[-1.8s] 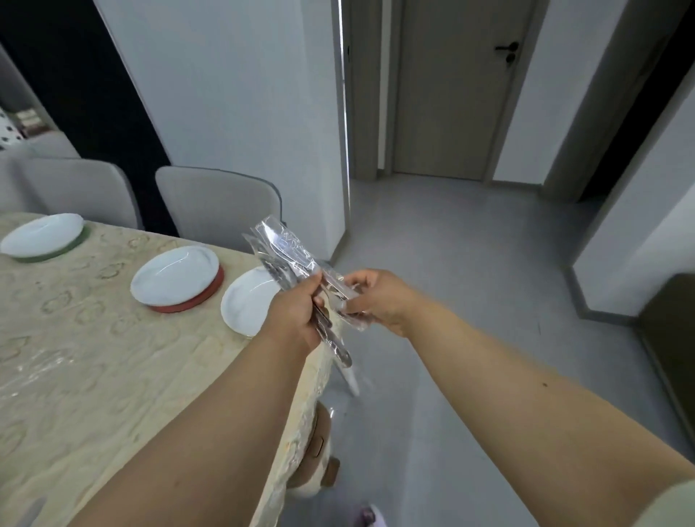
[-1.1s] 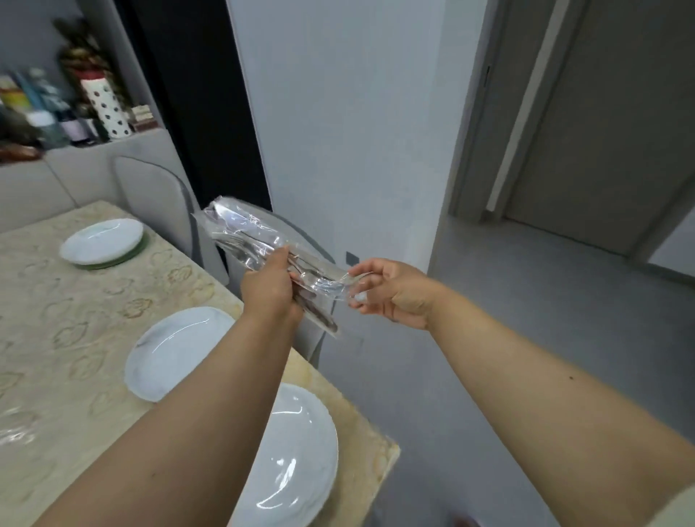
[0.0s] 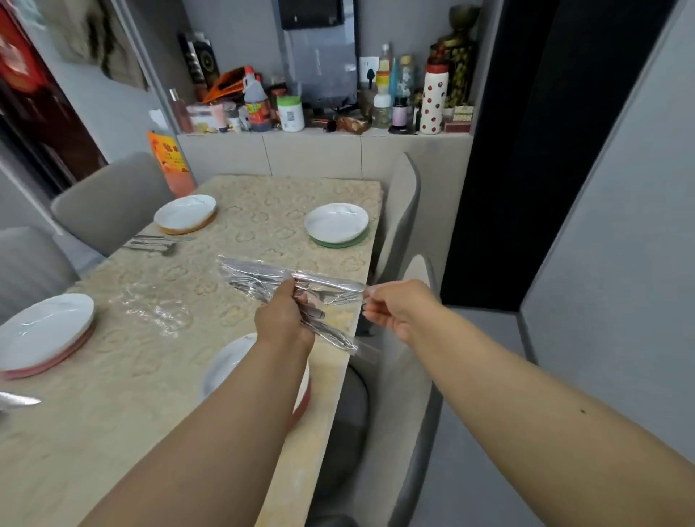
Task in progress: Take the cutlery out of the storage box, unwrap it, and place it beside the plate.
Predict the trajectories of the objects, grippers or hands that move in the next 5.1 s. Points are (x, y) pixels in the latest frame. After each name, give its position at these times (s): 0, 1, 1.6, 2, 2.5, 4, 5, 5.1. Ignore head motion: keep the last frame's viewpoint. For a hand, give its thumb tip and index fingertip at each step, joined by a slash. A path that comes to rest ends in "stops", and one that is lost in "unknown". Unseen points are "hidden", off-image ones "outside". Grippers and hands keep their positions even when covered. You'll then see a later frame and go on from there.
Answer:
steel table knife: (302, 278) (259, 293) (263, 300) (270, 296) (289, 286) (279, 288) stops
steel fork: hidden (264, 313) (226, 340) (231, 338) (226, 361) (234, 354) stops
clear plastic wrapper: (293, 280) (236, 320) (207, 343) (210, 336) (215, 358) stops
left hand: (293, 278)/(297, 288) (238, 314)/(246, 322) (206, 342)/(211, 345) (206, 332)/(211, 337) (204, 363)/(214, 363) (217, 351)/(228, 355) stops
right hand: (369, 296)/(365, 296) (290, 291)/(293, 289) (289, 292)/(294, 299) (293, 306)/(302, 312) (299, 295)/(296, 305) (276, 324)/(279, 331) (270, 325)/(269, 323) (269, 326)/(271, 324)

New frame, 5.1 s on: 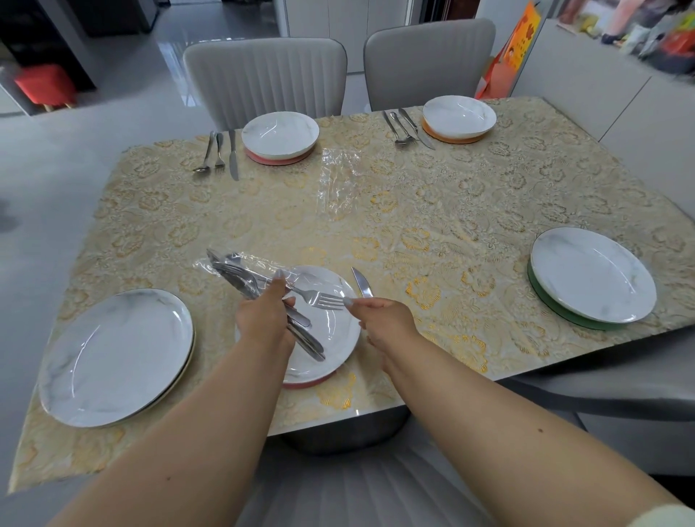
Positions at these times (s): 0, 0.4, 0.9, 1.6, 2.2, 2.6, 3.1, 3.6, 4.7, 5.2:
steel table knife: (364, 287) (364, 287) (364, 287) (364, 287) (364, 287) (364, 287) (376, 320) (374, 331) stops
steel fork: (289, 288) (276, 288) (287, 293) (344, 295) (416, 319) (397, 312) (394, 304) (397, 315) (401, 327) (401, 327)
steel spoon: hidden hidden hidden hidden hidden hidden hidden hidden (298, 272) (412, 286)
steel table knife: hidden hidden hidden hidden (252, 306) (257, 307) (260, 306) (265, 304) (283, 314) (284, 312)
clear plastic wrapper: (277, 277) (268, 278) (256, 273) (280, 293) (291, 290) (291, 289) (295, 288) (296, 291) (317, 325) (403, 309)
left hand: (283, 273)/(287, 287) (271, 273)/(274, 287) (284, 279)/(285, 292) (276, 290)/(280, 296) (269, 278)/(275, 287) (272, 277)/(278, 286) (276, 275)/(282, 285) (284, 275)/(288, 285) (304, 279)/(318, 294) (302, 287)/(317, 293)
right hand: (344, 300)/(346, 302) (343, 306)/(344, 305) (339, 310)/(342, 312) (370, 294)/(370, 295) (406, 291)/(408, 294) (392, 288)/(402, 291) (371, 331)/(384, 335) (399, 313)/(412, 311) (295, 270)/(305, 277) (408, 275)/(403, 276)

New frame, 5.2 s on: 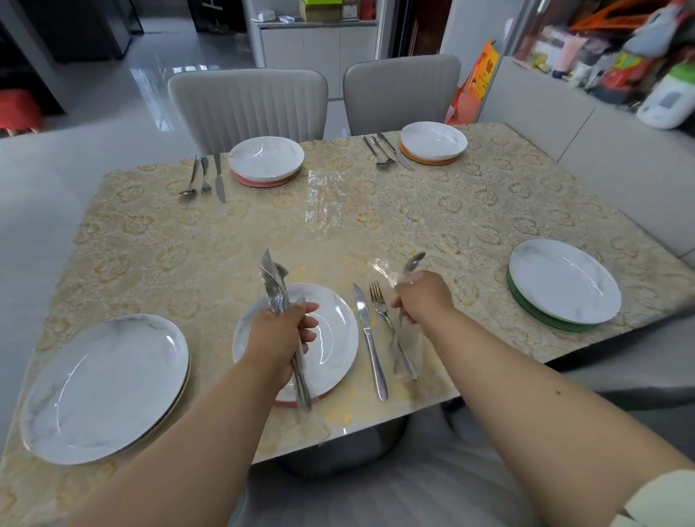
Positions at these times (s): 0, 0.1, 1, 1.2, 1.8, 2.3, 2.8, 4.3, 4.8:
steel spoon: (406, 299) (424, 302) hidden hidden (412, 302) stops
steel table knife: (286, 329) (291, 330) (332, 326) (340, 327) (203, 331) (186, 335) (254, 321) (531, 246) (530, 232)
steel fork: hidden hidden hidden hidden hidden hidden hidden (514, 238) (500, 224)
steel spoon: hidden hidden hidden hidden hidden hidden hidden (521, 255) (510, 239)
clear plastic wrapper: (400, 321) (421, 320) (386, 345) (363, 340) (265, 317) (237, 297) (211, 279) stops
clear plastic wrapper: (282, 315) (288, 317) (328, 317) (337, 317) (199, 317) (184, 320) (251, 301) (533, 240) (509, 226)
left hand: (302, 304)/(317, 309) (306, 303)/(321, 310) (349, 300)/(362, 308) (360, 302)/(372, 306) (223, 298)/(235, 301) (210, 300)/(217, 310) (277, 286)/(282, 286) (523, 227)/(542, 243) (513, 216)/(530, 233)
right hand: (401, 288)/(397, 289) (422, 302)/(417, 308) (379, 287)/(370, 294) (364, 284)/(359, 286) (279, 299)/(278, 292) (190, 290)/(194, 304) (271, 264)/(274, 274) (622, 257)/(613, 256) (598, 242)/(598, 243)

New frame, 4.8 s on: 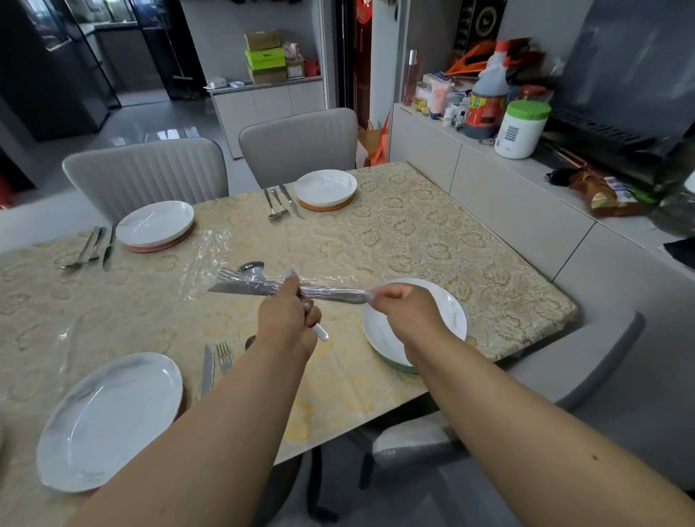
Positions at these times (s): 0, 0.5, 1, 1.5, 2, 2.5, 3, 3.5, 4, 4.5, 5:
steel table knife: (290, 291) (392, 237) (534, 219) (511, 260) (517, 268) stops
steel fork: (271, 284) (303, 259) (349, 255) (389, 259) (396, 255) (395, 234) (404, 231) (383, 240) (381, 247) (375, 251) (373, 254)
steel spoon: (285, 298) (303, 279) (324, 276) (364, 283) (370, 278) (365, 262) (363, 243) (349, 260) (350, 269) (347, 273) (341, 274)
clear plastic wrapper: (282, 285) (310, 271) (333, 267) (364, 274) (371, 268) (357, 249) (365, 246) (348, 255) (358, 262) (355, 265) (356, 269)
left hand: (294, 273)/(299, 290) (311, 259)/(318, 274) (328, 255)/(341, 270) (366, 264)/(376, 276) (376, 260)/(385, 273) (361, 242)/(379, 256) (376, 233)/(382, 255) (353, 245)/(367, 257) (351, 252)/(366, 268) (348, 256)/(361, 273) (346, 256)/(356, 274)
right hand: (368, 292)/(366, 293) (393, 291)/(396, 300) (470, 280)/(474, 286) (460, 316)/(463, 319) (471, 307)/(480, 306) (435, 259)/(428, 269) (429, 280)/(423, 278) (432, 273)/(422, 274) (425, 262)/(423, 265) (421, 268)/(408, 270) (417, 266)/(420, 270)

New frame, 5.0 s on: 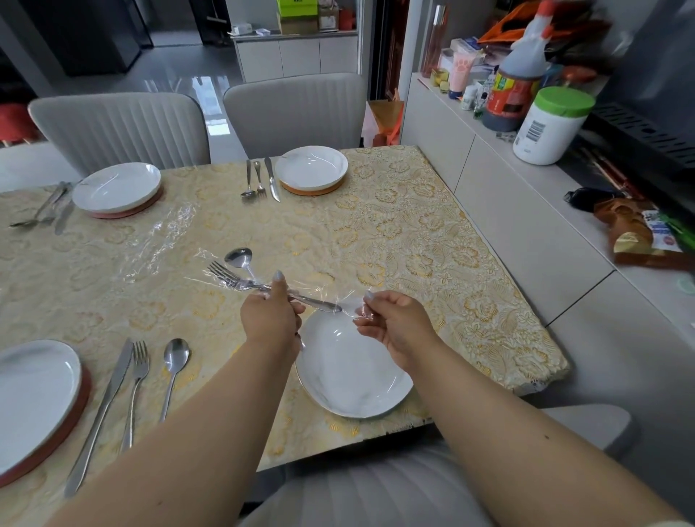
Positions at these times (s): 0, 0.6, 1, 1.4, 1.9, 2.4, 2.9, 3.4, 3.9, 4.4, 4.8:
steel fork: (276, 290) (273, 296) (271, 301) (294, 298) (335, 313) (454, 299) (441, 339) (438, 339) (439, 331) stops
steel spoon: (265, 293) (264, 303) (265, 308) (265, 309) (267, 303) (245, 300) (277, 311) (295, 307) (397, 305) (485, 280) (457, 327)
clear plastic wrapper: (285, 290) (261, 289) (261, 292) (252, 283) (284, 289) (263, 290) (277, 298) (290, 296) (393, 313) (357, 310) (347, 300)
left hand: (276, 272)/(285, 295) (273, 274)/(286, 300) (271, 277)/(286, 304) (272, 278)/(287, 299) (286, 278)/(292, 295) (261, 276)/(270, 290) (288, 286)/(301, 303) (306, 285)/(315, 302) (416, 306)/(416, 313) (382, 312)/(392, 306) (368, 295)/(377, 290)
right hand: (365, 296)/(367, 301) (340, 312)/(340, 303) (340, 315)/(336, 310) (357, 314)/(358, 313) (368, 316)/(367, 319) (466, 318)/(468, 316) (449, 360)/(462, 380) (448, 359)/(455, 361) (384, 273)/(372, 289) (480, 277)/(466, 279) (452, 325)/(461, 335)

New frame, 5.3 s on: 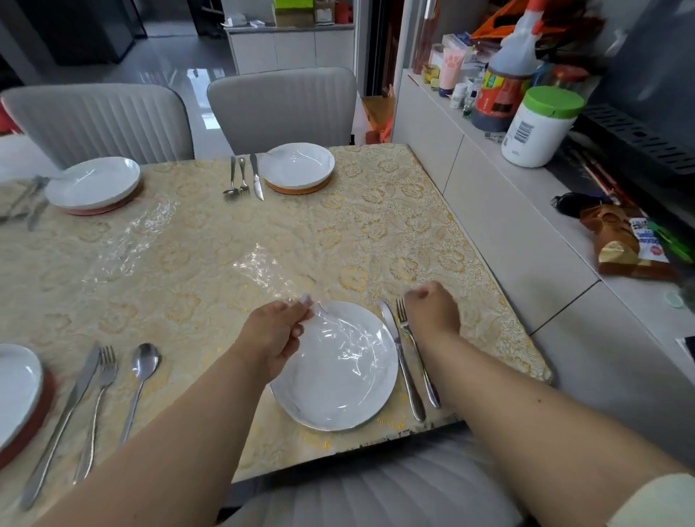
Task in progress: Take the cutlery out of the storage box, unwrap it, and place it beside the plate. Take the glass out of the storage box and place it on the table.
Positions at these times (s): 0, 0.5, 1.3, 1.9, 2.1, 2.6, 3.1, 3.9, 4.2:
steel spoon: (426, 328) (410, 319) hidden hidden hidden hidden hidden hidden hidden
clear plastic wrapper: (304, 310) (186, 295) (22, 321) (22, 321) (22, 321) (22, 321) hidden hidden hidden
left hand: (311, 298)/(310, 305) (108, 326)/(126, 340) outside outside outside outside outside outside outside
right hand: (409, 287)/(413, 297) (211, 320)/(200, 319) outside outside outside outside outside outside outside

